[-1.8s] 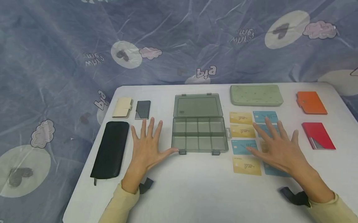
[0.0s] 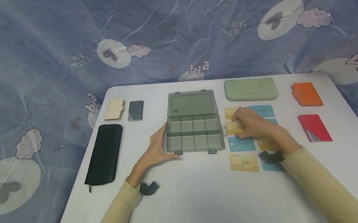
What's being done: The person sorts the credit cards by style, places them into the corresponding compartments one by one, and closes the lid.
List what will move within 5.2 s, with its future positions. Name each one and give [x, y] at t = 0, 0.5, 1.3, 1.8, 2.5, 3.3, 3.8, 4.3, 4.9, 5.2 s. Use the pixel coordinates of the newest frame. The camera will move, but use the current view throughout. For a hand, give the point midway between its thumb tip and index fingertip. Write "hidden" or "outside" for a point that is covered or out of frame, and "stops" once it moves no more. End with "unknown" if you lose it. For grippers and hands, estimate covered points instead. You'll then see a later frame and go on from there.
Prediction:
gold credit card: [238, 128] [239, 128] [209, 120] [210, 122] [206, 126] stops
gold credit card: [235, 113] [235, 113] [235, 113] [235, 113] [235, 113] [235, 122] [234, 122] [234, 122] [235, 115] [212, 119]
right hand: [238, 127] [237, 128] [209, 121] [208, 123] [236, 120] [237, 122] [238, 122] [237, 123] [237, 117] [215, 120]

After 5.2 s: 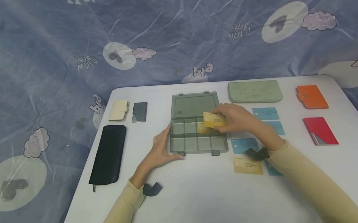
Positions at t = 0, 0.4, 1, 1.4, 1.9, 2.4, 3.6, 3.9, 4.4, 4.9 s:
gold credit card: [215, 120] [209, 123] [209, 127] stops
gold credit card: [248, 165] [248, 165] [248, 165] [248, 165] [248, 165] [248, 162] [246, 164] [247, 164] [246, 165] [237, 133]
right hand: [218, 121] [210, 125] [213, 125] [227, 131] [252, 167] [252, 164] [251, 165] [251, 165] [249, 165] [239, 136]

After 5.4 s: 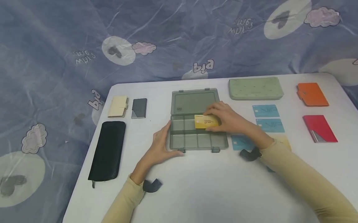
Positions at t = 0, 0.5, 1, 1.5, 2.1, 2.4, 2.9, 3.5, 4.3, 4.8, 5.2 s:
gold credit card: [279, 141] [279, 141] [279, 141] [276, 141] [275, 141] [265, 129] [211, 119] [212, 120] [210, 123] stops
right hand: [209, 124] [225, 124] [275, 142] [276, 144] [275, 142] [265, 131] [213, 121] [212, 122] [249, 144] [248, 142] [248, 140]

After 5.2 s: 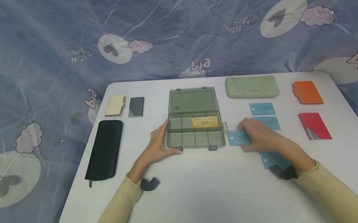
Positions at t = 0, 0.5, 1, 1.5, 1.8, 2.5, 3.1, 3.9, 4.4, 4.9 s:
blue VIP card: [241, 138] [245, 137] [214, 132] [209, 138] [208, 139] [208, 139] [208, 139] [208, 139] [208, 139] hidden
blue VIP card: [267, 123] [267, 123] [267, 123] [267, 123] [267, 123] [259, 129] [259, 127] [239, 127] [207, 134] [208, 137]
right hand: [243, 138] [248, 139] [217, 134] [215, 136] [243, 130] [262, 131] [261, 130] [239, 130] [207, 135] [234, 137]

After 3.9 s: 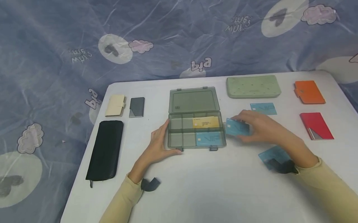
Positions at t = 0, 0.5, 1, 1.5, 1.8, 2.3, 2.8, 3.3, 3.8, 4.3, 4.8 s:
blue VIP card: [239, 128] [207, 135] [208, 139] [208, 139] [208, 139] [208, 139] [208, 139] [208, 139] [208, 139] [208, 139] hidden
blue VIP card: [274, 157] [274, 157] [274, 157] [277, 156] [276, 156] [269, 150] [267, 144] [266, 143] [258, 138] [213, 136] [208, 138]
right hand: [239, 130] [207, 136] [234, 138] [276, 156] [275, 155] [271, 153] [270, 147] [268, 144] [258, 140] [214, 137] [211, 137]

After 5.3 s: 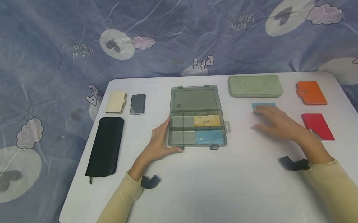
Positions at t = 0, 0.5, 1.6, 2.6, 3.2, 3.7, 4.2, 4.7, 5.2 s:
blue VIP card: [265, 108] [252, 119] [251, 119] [207, 136] [210, 137] stops
left hand: [179, 133] [179, 134] [179, 133] [179, 133] [179, 133] [175, 123] [175, 115] stops
right hand: [257, 121] [254, 131] [254, 121] [207, 138] [217, 139] [229, 121] [228, 118] stops

